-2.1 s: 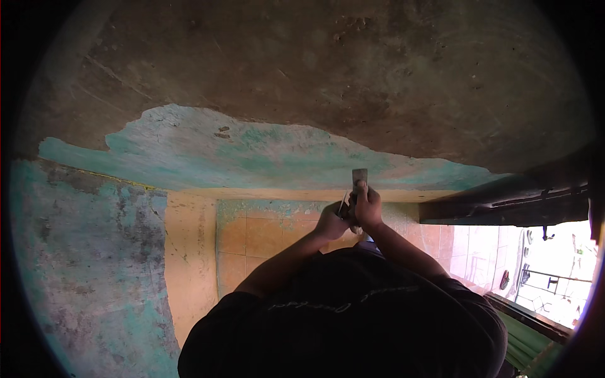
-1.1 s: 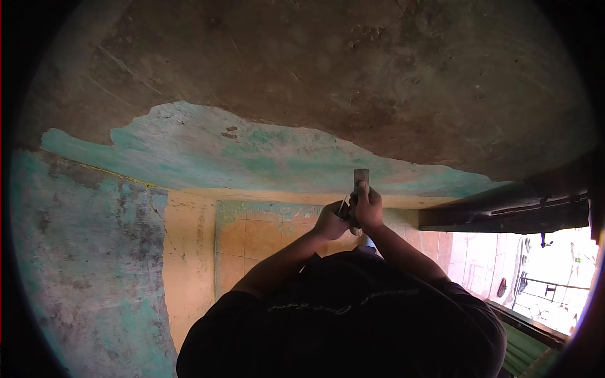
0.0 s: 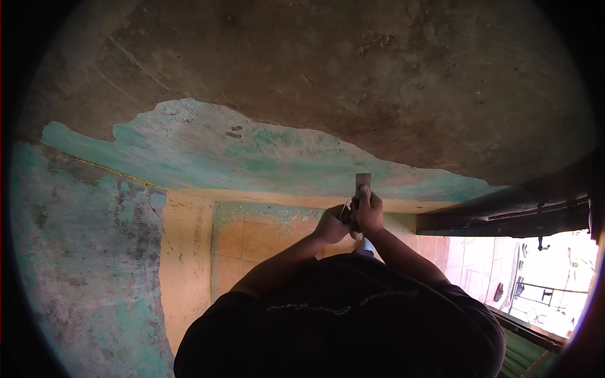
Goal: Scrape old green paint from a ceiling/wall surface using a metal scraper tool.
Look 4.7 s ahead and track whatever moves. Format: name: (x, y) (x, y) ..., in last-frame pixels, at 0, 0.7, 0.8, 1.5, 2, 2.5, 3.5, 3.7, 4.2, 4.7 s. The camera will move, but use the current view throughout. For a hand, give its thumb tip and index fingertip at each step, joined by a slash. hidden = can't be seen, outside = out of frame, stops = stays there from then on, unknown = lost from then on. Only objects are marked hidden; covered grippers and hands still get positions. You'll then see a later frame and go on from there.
wide metal scraper: (363, 189) (360, 187) (359, 192) (359, 191) (360, 179) (360, 186) (359, 181) (358, 187) (357, 185) (356, 179)
narrow green-handled putty knife: (342, 212) (340, 208) (340, 213) (340, 213) (338, 202) (340, 208) (338, 204) (339, 208) (336, 207) (335, 199)
left hand: (359, 223)/(348, 221) (356, 223)/(346, 218) (357, 226)/(348, 221) (356, 224)/(346, 218) (356, 218)/(345, 213) (355, 220)/(345, 216) (354, 215)/(344, 212) (354, 219)/(345, 217) (354, 218)/(345, 213) (352, 214)/(343, 209)
right hand: (364, 186)/(356, 200) (361, 183)/(354, 198) (359, 187)/(352, 201) (361, 185)/(353, 200) (362, 180)/(354, 194) (360, 184)/(354, 198) (359, 179)/(352, 193) (359, 184)/(352, 198) (357, 181)/(350, 194) (358, 177)/(350, 190)

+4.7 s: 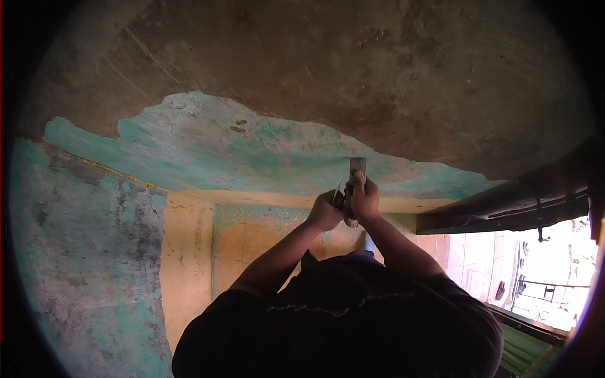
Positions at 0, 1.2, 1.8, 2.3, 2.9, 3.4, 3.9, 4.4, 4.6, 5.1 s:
wide metal scraper: (356, 175) (356, 181) (357, 174) (353, 188) (359, 174) (358, 183) (351, 189) (340, 193) (346, 190) (330, 176)
narrow green-handled putty knife: (336, 196) (336, 200) (335, 194) (335, 206) (336, 197) (337, 204) (329, 201) (309, 200) (316, 194) (295, 188)
left hand: (353, 210)/(344, 205) (350, 213)/(342, 210) (351, 209)/(342, 205) (350, 219)/(342, 212) (352, 210)/(339, 207) (353, 215)/(342, 210) (345, 220)/(333, 216) (327, 225)/(319, 218) (334, 217)/(322, 210) (316, 205)/(299, 200)
right hand: (358, 173)/(350, 186) (357, 178)/(350, 190) (358, 173)/(350, 187) (356, 181)/(348, 193) (359, 176)/(351, 188) (359, 177)/(352, 190) (356, 192)/(344, 190) (329, 203)/(325, 194) (335, 198)/(331, 190) (330, 186)/(326, 175)

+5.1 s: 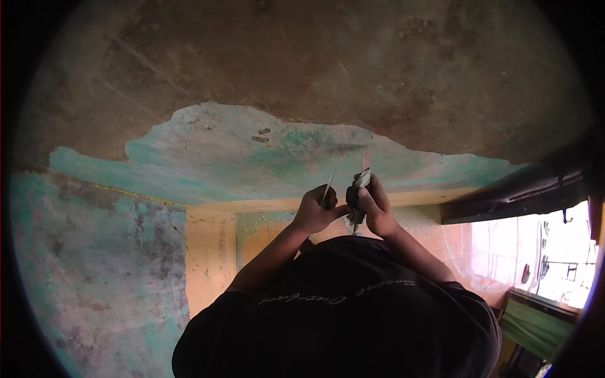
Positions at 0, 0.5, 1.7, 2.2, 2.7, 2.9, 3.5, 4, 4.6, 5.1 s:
wide metal scraper: (363, 179) (383, 192) (388, 176) (389, 169) (386, 185) (387, 170) (403, 175) (398, 180) (400, 179) (402, 176)
narrow green-handled putty knife: (325, 194) (351, 193) (372, 197) (374, 190) (372, 201) (370, 187) (383, 193) (384, 199) (388, 197) (387, 194)
left hand: (349, 209)/(331, 205) (361, 209)/(346, 204) (370, 208)/(368, 200) (374, 200)/(373, 191) (369, 211)/(363, 205) (372, 201)/(363, 195) (387, 203)/(378, 198) stops
right hand: (364, 189)/(357, 177) (383, 189)/(376, 197) (389, 174)/(382, 183) (389, 169)/(384, 177) (384, 182)/(378, 191) (387, 172)/(381, 181) (404, 176)/(396, 183) (399, 180)/(393, 189) (401, 181)/(394, 191) (402, 176)/(396, 187)

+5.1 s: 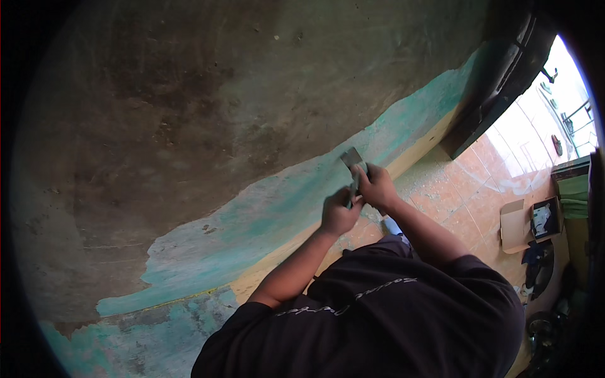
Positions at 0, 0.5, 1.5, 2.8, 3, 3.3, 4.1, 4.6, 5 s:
wide metal scraper: (356, 166) (354, 169) (350, 166) (356, 175) (353, 168) (353, 165) (354, 169) (351, 174) (341, 170)
narrow green-handled putty knife: (353, 192) (350, 195) (345, 189) (352, 196) (346, 192) (343, 187) (346, 193) (340, 200) (327, 195)
left hand: (363, 200)/(352, 203) (363, 201)/(350, 204) (362, 198)/(346, 200) (364, 202)/(349, 205) (363, 200)/(347, 202) (362, 198)/(345, 199) (363, 202)/(345, 203) (359, 203)/(342, 205) (352, 204)/(334, 206)
right hand: (355, 168)/(360, 178) (354, 171)/(358, 180) (351, 169)/(357, 178) (354, 174)/(358, 182) (352, 172)/(358, 181) (351, 168)/(356, 176) (352, 172)/(357, 181) (346, 173)/(352, 180) (340, 174)/(347, 182)

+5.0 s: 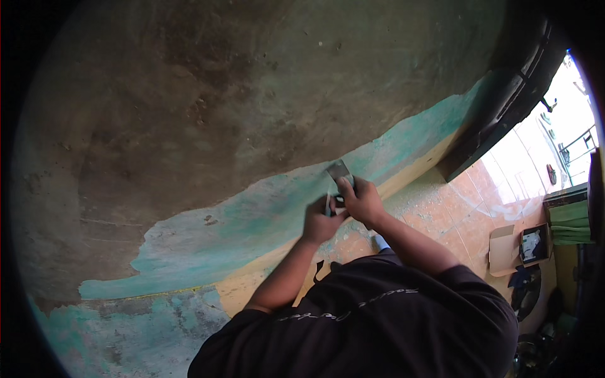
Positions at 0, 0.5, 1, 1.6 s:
wide metal scraper: (344, 179) (341, 180) (339, 195) (324, 195)
narrow green-handled putty knife: (328, 201) (328, 203) (332, 214) (307, 218)
left hand: (351, 212)/(334, 213) (350, 213)/(332, 213) (348, 224)/(331, 225) (331, 229)/(313, 232)
right hand: (344, 182)/(349, 191) (341, 184)/(346, 194) (336, 196)/(342, 203) (321, 199)/(325, 207)

